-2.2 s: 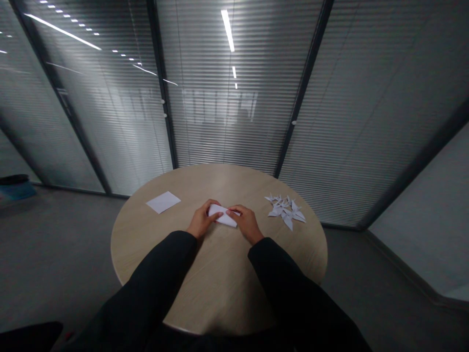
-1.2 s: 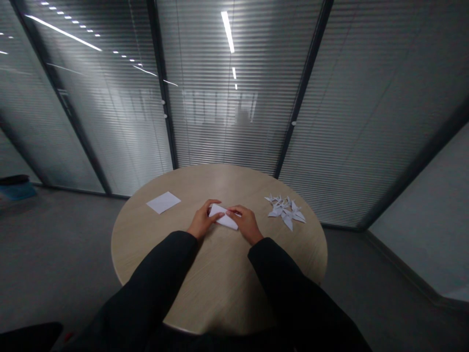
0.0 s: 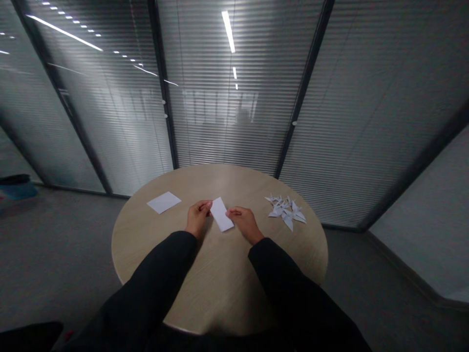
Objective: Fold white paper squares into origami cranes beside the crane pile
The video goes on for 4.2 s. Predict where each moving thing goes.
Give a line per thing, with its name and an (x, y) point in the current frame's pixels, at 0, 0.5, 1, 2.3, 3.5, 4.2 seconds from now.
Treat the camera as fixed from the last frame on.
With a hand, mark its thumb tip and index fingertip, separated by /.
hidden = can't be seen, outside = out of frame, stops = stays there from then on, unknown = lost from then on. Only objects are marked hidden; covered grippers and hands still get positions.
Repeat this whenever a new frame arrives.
folded white origami paper: (221, 214) (220, 213) (221, 212) (224, 207) (233, 208) (237, 216)
left hand: (214, 203)/(214, 204) (218, 204)/(217, 204) (219, 205)/(218, 210) (224, 211)/(219, 219) (226, 214)/(221, 222) (231, 220)/(223, 226)
right hand: (225, 213)/(225, 213) (225, 215)/(226, 216) (225, 214)/(226, 215) (228, 209)/(230, 211) (226, 212)/(226, 210) (233, 206)/(233, 208)

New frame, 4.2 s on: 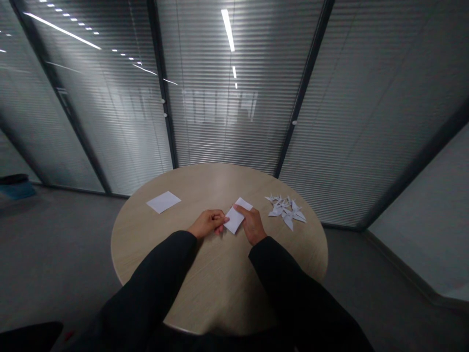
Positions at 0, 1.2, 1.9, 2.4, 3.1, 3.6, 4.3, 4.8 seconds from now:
folded white origami paper: (237, 215) (226, 217) (221, 209) (222, 207) (227, 208) (225, 208) (224, 208) (220, 212)
left hand: (232, 219)/(224, 226) (223, 210)/(221, 216) (217, 205)/(214, 213) (218, 205)/(216, 212) (215, 201)/(226, 209) (221, 207)/(221, 203) (219, 206)/(214, 210) (218, 205)/(217, 204)

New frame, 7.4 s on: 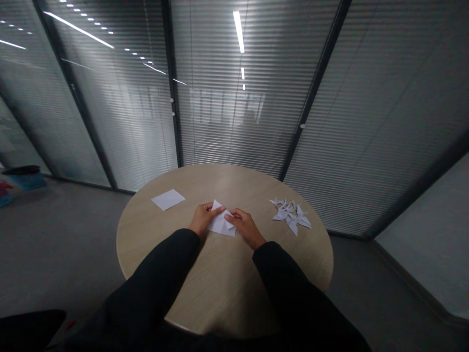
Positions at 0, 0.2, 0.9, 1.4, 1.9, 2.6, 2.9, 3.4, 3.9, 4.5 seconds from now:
left hand: (228, 209)/(222, 213) (227, 209)/(223, 213) (223, 204)/(223, 208) (220, 202)/(220, 206) (218, 201)/(218, 207) (224, 205)/(219, 212) (224, 206)/(218, 212) (228, 210)/(224, 210) (225, 205)/(224, 212) (215, 200)/(223, 210)

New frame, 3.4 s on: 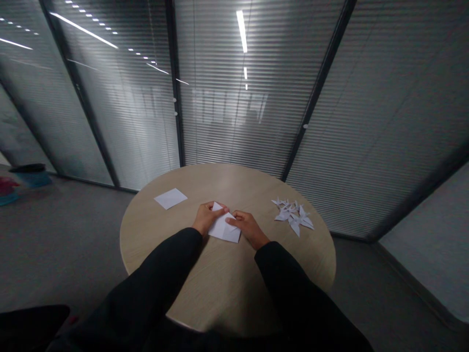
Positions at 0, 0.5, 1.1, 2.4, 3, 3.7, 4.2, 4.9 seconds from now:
folded white origami paper: (224, 225) (224, 225) (224, 225) (230, 222) (225, 213) (222, 203) (227, 201) (232, 203)
left hand: (230, 210)/(225, 210) (227, 205)/(226, 212) (217, 199)/(225, 210) (223, 204)/(223, 203) (223, 209)/(220, 209) (218, 203)/(221, 202) (222, 205)/(226, 201) (232, 211)/(230, 205)
right hand: (225, 219)/(230, 223) (226, 219)/(231, 223) (226, 219)/(231, 223) (238, 208)/(235, 210) (228, 216)/(224, 204) (225, 220)/(219, 216) (234, 209)/(236, 214) unknown

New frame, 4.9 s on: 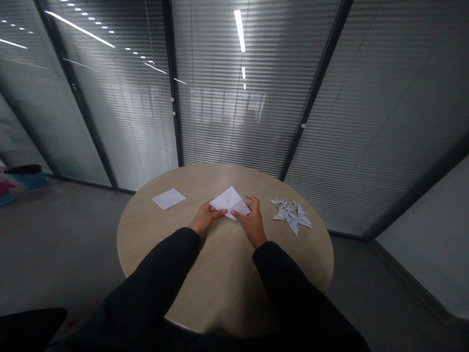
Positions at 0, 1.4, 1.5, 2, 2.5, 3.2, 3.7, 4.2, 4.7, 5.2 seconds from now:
left hand: (230, 211)/(228, 205) (220, 202)/(215, 198) (220, 201)/(214, 201) (217, 197)/(216, 200) (221, 201)/(215, 202) (215, 196)/(214, 199) (221, 200)/(221, 204) (222, 200)/(218, 206) (225, 203)/(221, 210) (227, 205)/(223, 211)

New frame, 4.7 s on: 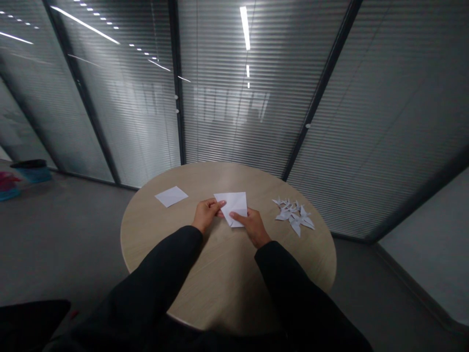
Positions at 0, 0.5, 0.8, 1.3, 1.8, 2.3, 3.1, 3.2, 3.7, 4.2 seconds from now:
folded white origami paper: (233, 207) (234, 207) (234, 208) (232, 212) (230, 215) (225, 217) (226, 217) (226, 218) (229, 223) (230, 224)
left hand: (228, 202)/(224, 208) (230, 204)/(225, 210) (229, 203)/(224, 210) (225, 200)/(225, 206) (224, 199)/(224, 204) (220, 195)/(222, 200) (225, 200)/(224, 202) (228, 202)/(226, 203) (227, 200)/(226, 201) (225, 198)/(225, 204)
right hand: (230, 214)/(230, 210) (231, 213)/(231, 209) (231, 213)/(231, 209) (234, 208)/(232, 208) (239, 207)/(234, 201) (233, 216)/(222, 208) (233, 209)/(230, 207) (229, 210)/(228, 211) (224, 219)/(226, 220) (225, 220)/(228, 221)

